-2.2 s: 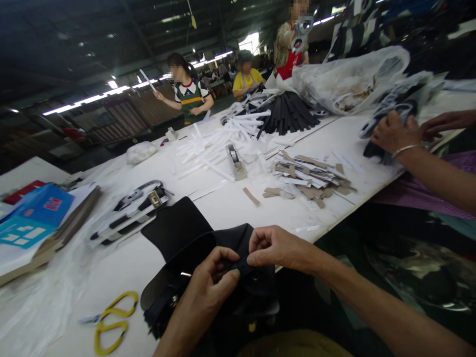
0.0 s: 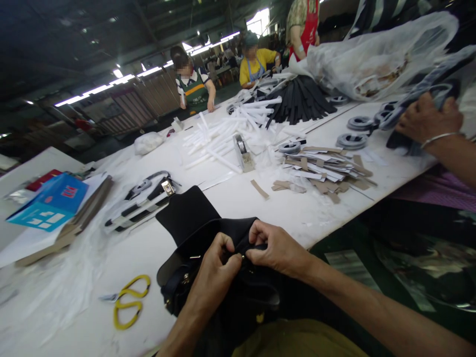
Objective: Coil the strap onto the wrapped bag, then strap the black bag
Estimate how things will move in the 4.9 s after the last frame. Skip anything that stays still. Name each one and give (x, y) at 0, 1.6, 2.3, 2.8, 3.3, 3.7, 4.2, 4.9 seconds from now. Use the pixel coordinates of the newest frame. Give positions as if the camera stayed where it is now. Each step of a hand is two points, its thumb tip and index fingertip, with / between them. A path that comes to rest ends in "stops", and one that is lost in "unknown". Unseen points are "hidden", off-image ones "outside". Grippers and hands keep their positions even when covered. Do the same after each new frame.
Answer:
black handbag: (217, 266) outside (207, 240) (209, 239) (206, 240) (200, 283) (196, 268) (173, 288)
black strap with gold buckle: (244, 253) outside (210, 220) (212, 214) (209, 196) (208, 217) (174, 231) (151, 243)
left hand: (238, 256)/(230, 254) outside (185, 220)/(182, 231) (191, 227)/(189, 226) (143, 209)/(165, 208) (135, 229)/(159, 215) (151, 253)/(162, 234) (173, 240)/(171, 224)

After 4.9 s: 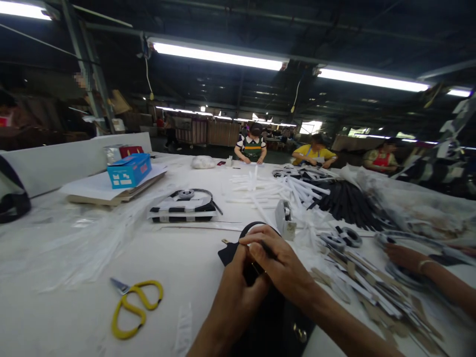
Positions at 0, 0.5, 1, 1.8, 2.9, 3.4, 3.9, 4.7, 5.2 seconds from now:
black handbag: (274, 317) (276, 311) (274, 322) (267, 312) (275, 340) (269, 353) (267, 342) (269, 336) (276, 338)
black strap with gold buckle: (254, 262) (297, 253) (297, 266) (290, 265) (313, 286) (236, 313) (230, 281) (261, 283) (268, 287)
left hand: (267, 271)/(263, 254) (271, 281)/(275, 273) (268, 270)/(266, 274) (255, 269)/(257, 262) (270, 277)/(267, 262) (263, 273)/(257, 259) (259, 294)/(261, 274) (263, 295)/(262, 279) (272, 298)/(270, 280)
right hand: (252, 249)/(242, 243) (354, 203)/(339, 197) (307, 252)/(297, 254) (307, 246)/(290, 251) (285, 281)/(278, 270) (268, 280)/(263, 250) (266, 268)/(256, 257) (284, 263)/(302, 272) (274, 272)/(292, 278)

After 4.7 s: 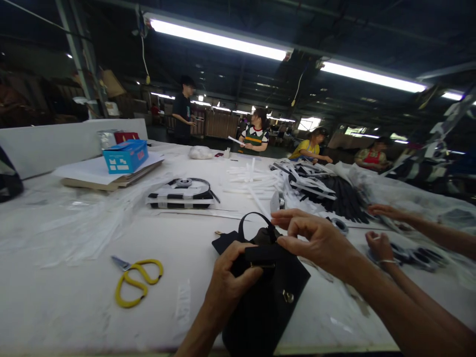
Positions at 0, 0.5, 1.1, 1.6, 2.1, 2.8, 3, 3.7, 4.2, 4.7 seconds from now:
black handbag: (262, 299) (268, 300) (259, 305) (256, 310) (255, 310) (264, 315) (264, 315) (262, 321) (259, 325) (265, 328)
black strap with gold buckle: (257, 258) (263, 260) (253, 273) (250, 274) (250, 274) (257, 280) (255, 278) (256, 283) (251, 284) (263, 291)
left hand: (258, 267)/(257, 255) (266, 270)/(264, 256) (248, 281)/(247, 264) (248, 284)/(243, 263) (250, 283)/(245, 261) (256, 288)/(255, 269) (257, 288)/(255, 268) (255, 293)/(253, 274) (260, 294)/(259, 269) (264, 300)/(263, 284)
right hand: (279, 239)/(294, 247) (269, 247)/(285, 252) (265, 267)/(271, 265) (262, 278)/(252, 274) (262, 278)/(258, 284) (268, 277)/(266, 274) (266, 271)/(265, 274) (269, 288)/(265, 289) (264, 283)/(266, 297) (279, 299)/(269, 287)

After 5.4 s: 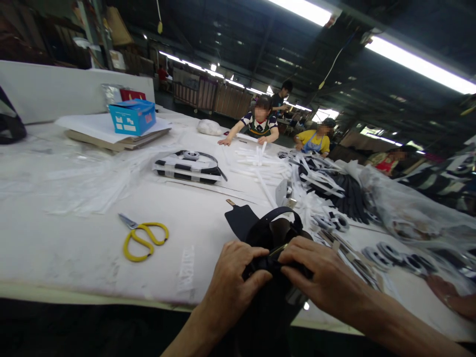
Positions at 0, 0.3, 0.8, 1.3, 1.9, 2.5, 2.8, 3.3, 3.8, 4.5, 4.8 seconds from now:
black handbag: (271, 297) (274, 297) (276, 297) (278, 297) (278, 293) (283, 297) (286, 302) (284, 311) (278, 284) (267, 259) (279, 254)
black strap with gold buckle: (271, 262) (273, 265) (274, 275) (275, 282) (272, 279) (291, 272) (290, 273) (296, 264) (264, 233) (222, 204) (251, 200)
left hand: (265, 272)/(269, 255) (269, 275)/(274, 261) (274, 283)/(278, 271) (273, 288)/(275, 275) (269, 286)/(272, 271) (257, 267)/(243, 270) (256, 263)/(248, 266) (236, 279)/(235, 285) (258, 249)/(255, 239) (241, 215)/(240, 218) (258, 207)/(257, 209)
right hand: (286, 267)/(281, 269) (290, 268)/(288, 275) (288, 278)/(287, 279) (290, 285)/(289, 276) (280, 272)/(281, 273) (327, 229)/(271, 245) (331, 268)/(272, 238) (300, 247)/(281, 231) (300, 195)/(288, 195) (274, 216)/(274, 206) (287, 236)/(280, 213)

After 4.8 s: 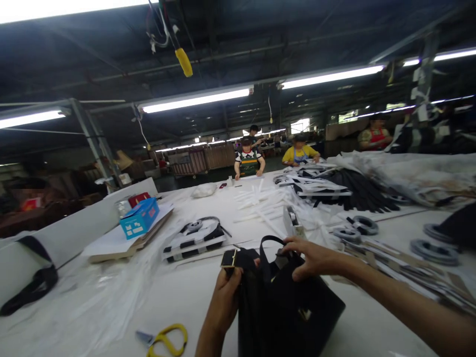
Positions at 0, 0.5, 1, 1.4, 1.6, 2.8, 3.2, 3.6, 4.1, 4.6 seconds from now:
black handbag: (289, 307) (296, 336) (296, 353) outside outside outside (296, 335) (302, 347) outside outside
black strap with gold buckle: (234, 260) (211, 334) outside (219, 351) (259, 306) (300, 274) (264, 245) (277, 258) (300, 281) (276, 305)
left hand: (240, 265)/(246, 265) (221, 293)/(219, 291) (196, 311)/(206, 317) (212, 309)/(217, 317) (233, 303)/(227, 299) (248, 354)/(249, 342) (249, 332)/(245, 314) unknown
right hand: (296, 278)/(283, 253) outside/(332, 333) outside/(340, 324) (294, 289)/(295, 298) unknown

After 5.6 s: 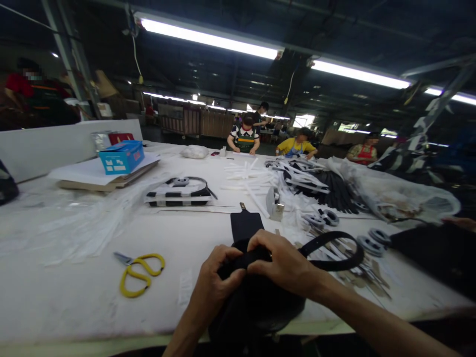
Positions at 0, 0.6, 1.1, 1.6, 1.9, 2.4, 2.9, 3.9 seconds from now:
black handbag: (259, 297) (265, 290) (268, 275) (283, 278) (281, 286) (267, 289) (258, 295) (254, 307)
black strap with gold buckle: (249, 260) (286, 229) (206, 239) (223, 244) (234, 246) (256, 230) (204, 242) (224, 259)
left hand: (240, 269)/(241, 259) (236, 266)/(237, 256) (231, 256)/(227, 256) unknown
right hand: (253, 266)/(251, 256) (286, 204)/(281, 215) (294, 188)/(284, 187) (301, 265)/(298, 237) (261, 268)/(259, 238) (254, 232)/(243, 233) (227, 267)/(222, 253) (231, 260)/(231, 263)

